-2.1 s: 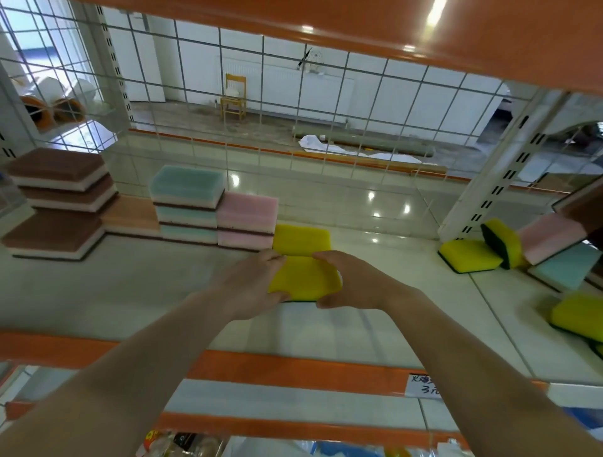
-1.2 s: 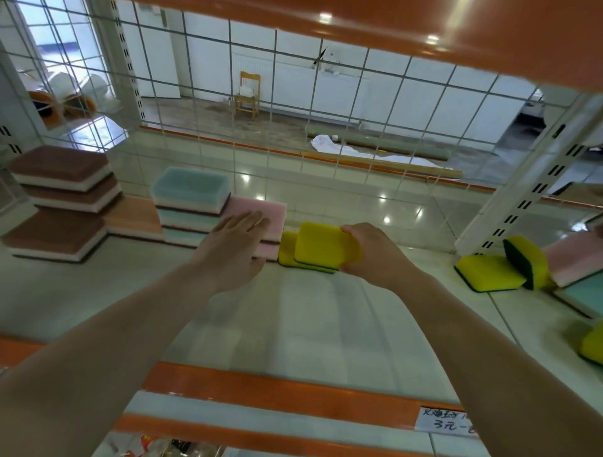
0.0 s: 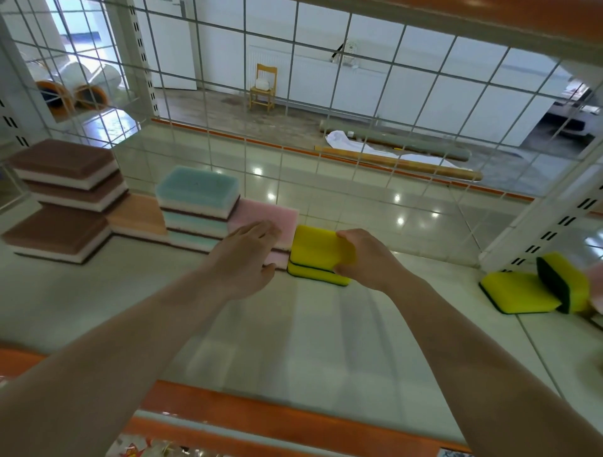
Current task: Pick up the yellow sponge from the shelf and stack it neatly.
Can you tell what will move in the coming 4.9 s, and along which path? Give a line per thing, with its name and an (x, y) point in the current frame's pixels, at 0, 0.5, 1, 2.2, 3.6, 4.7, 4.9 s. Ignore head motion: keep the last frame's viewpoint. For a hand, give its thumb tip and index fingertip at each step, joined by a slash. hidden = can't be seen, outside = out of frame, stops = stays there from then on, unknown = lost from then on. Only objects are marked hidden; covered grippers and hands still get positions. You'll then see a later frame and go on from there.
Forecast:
yellow sponge: outside outside outside outside outside outside (576, 358)
yellow sponge: outside outside outside outside outside outside (575, 383)
left hand: (279, 257)/(284, 220) (280, 266)/(292, 234) (324, 313)/(334, 278) (494, 394)/(489, 360) outside outside/(583, 334) (599, 380)/(551, 324)
right hand: (332, 265)/(334, 229) (339, 268)/(342, 225) (380, 307)/(384, 265) outside outside outside outside

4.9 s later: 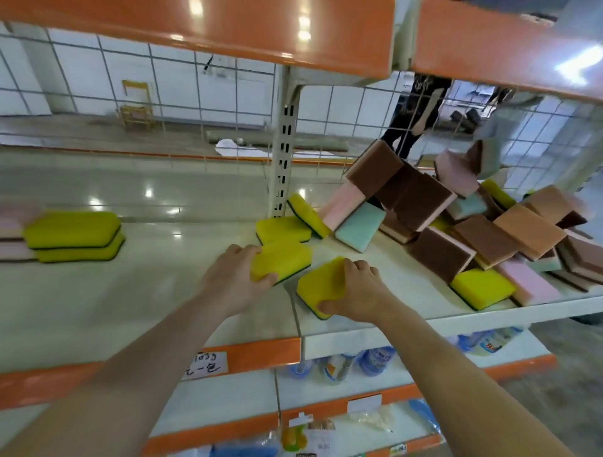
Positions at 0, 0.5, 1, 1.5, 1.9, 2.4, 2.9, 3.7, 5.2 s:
yellow sponge: (281, 261) (165, 260) (61, 275) outside outside outside (34, 226) (35, 204) (22, 214)
yellow sponge: (322, 286) (239, 284) (173, 296) (127, 304) (120, 302) (127, 306) stops
left hand: (278, 269)/(259, 240) (166, 270)/(152, 241) (66, 288)/(62, 252) outside outside (4, 292)/(18, 234) (8, 260)/outside (4, 243)/(8, 202) (27, 265)/(29, 223)
right hand: (315, 303)/(342, 256) (215, 305)/(255, 253) (132, 320)/(183, 259) (73, 331)/(136, 265) (62, 318)/(128, 246) (39, 305)/(64, 232) (69, 254)/(94, 200) (66, 220)/(89, 182) (91, 250)/(107, 204)

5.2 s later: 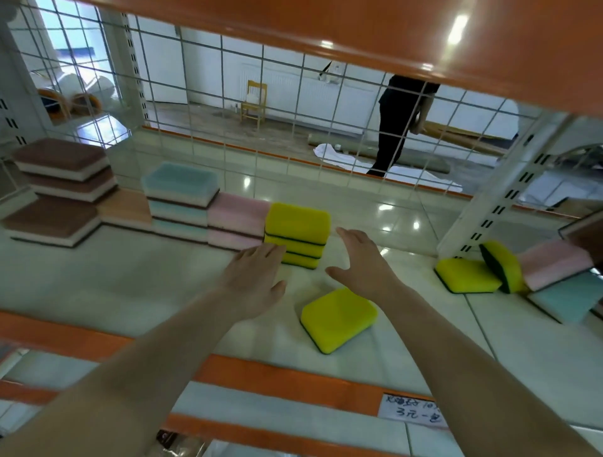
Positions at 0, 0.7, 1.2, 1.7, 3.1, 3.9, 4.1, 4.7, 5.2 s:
yellow sponge: (338, 319) (343, 312) (334, 301) (305, 285) (303, 207) (301, 209) (302, 209) (301, 208) (298, 205)
left hand: (290, 271)/(289, 232) (351, 339)/(329, 288) (327, 326)/(318, 268) (290, 304)/(296, 244) (257, 239)/(255, 213) (257, 241)/(258, 207) (257, 240)/(258, 208) (254, 246)/(258, 212) (268, 278)/(276, 241)
right hand: (325, 265)/(336, 223) (365, 309)/(375, 261) (360, 322)/(372, 268) (320, 312)/(326, 250) (316, 217)/(321, 185) (314, 217)/(317, 186) (315, 219)/(318, 188) (324, 229)/(326, 194) (337, 262)/(340, 224)

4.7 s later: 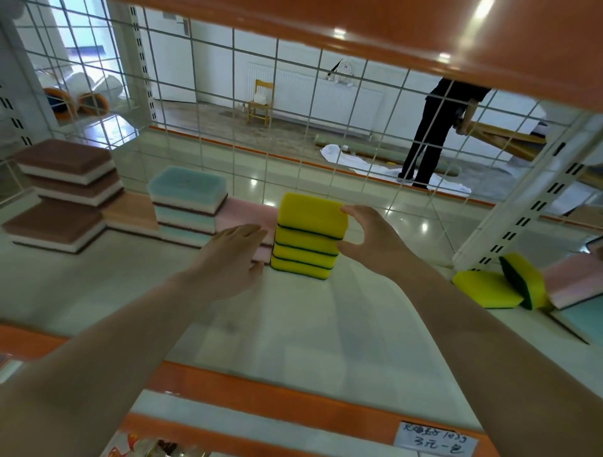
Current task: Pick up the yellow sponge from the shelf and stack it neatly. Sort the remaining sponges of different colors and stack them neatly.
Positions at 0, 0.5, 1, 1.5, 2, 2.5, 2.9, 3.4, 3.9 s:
left hand: (263, 256)/(268, 220) (278, 292)/(287, 252) (324, 327)/(334, 286) (440, 339)/(440, 302) (500, 332)/(487, 301) (552, 327)/(544, 296) (595, 333)/(595, 305) outside outside
right hand: (337, 240)/(340, 202) (351, 277)/(355, 235) (395, 329)/(401, 282) (522, 354)/(524, 308) (590, 343)/(584, 304) outside outside outside outside

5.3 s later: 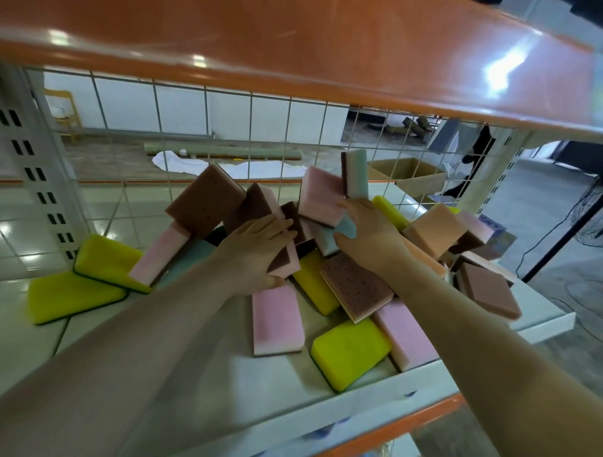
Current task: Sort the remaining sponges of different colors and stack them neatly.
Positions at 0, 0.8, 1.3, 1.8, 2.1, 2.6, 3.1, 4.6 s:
pink and brown sponge: (280, 253) (263, 250) (250, 250) (253, 252) (251, 251) (239, 253) (195, 292) outside
pink and brown sponge: (322, 196) (320, 195) (317, 192) (318, 190) (312, 188) (289, 191) (275, 217) (30, 437)
left hand: (292, 275)/(301, 221) (276, 253)/(267, 204) (265, 249)/(244, 198) (269, 247)/(248, 200) (265, 252)/(245, 202) (249, 261)/(228, 198) (203, 303)/(187, 227) outside
right hand: (336, 231)/(337, 202) (313, 222)/(320, 196) (298, 218)/(300, 183) (304, 209)/(314, 187) (303, 205)/(312, 184) (286, 205)/(291, 171) (265, 245)/(276, 201) outside

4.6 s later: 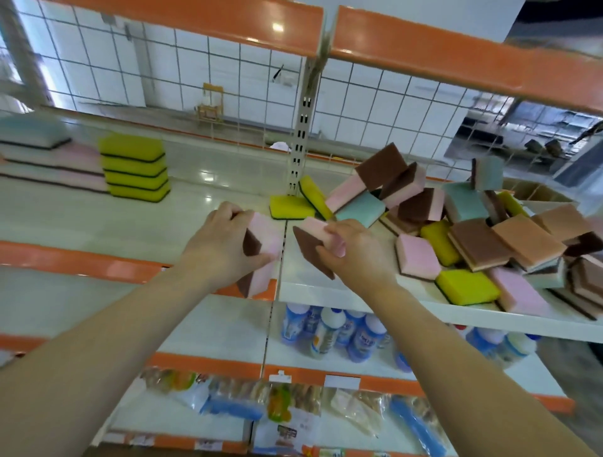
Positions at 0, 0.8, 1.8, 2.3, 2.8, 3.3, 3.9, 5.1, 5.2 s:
pink and brown sponge: (259, 253) (52, 224) outside outside outside outside outside outside outside
pink and brown sponge: (318, 246) (135, 214) (64, 191) (48, 209) (52, 199) (48, 184) (50, 182) (44, 177) (43, 176)
left hand: (275, 250)/(253, 201) (60, 213)/(42, 188) outside outside outside outside outside outside outside
right hand: (318, 241)/(326, 221) (134, 211)/(146, 192) (78, 207)/(70, 179) (55, 208)/(58, 192) (41, 195)/(69, 200) (35, 188)/(61, 189) (35, 189)/(59, 179) (35, 184)/(52, 174) (38, 181)/(54, 173)

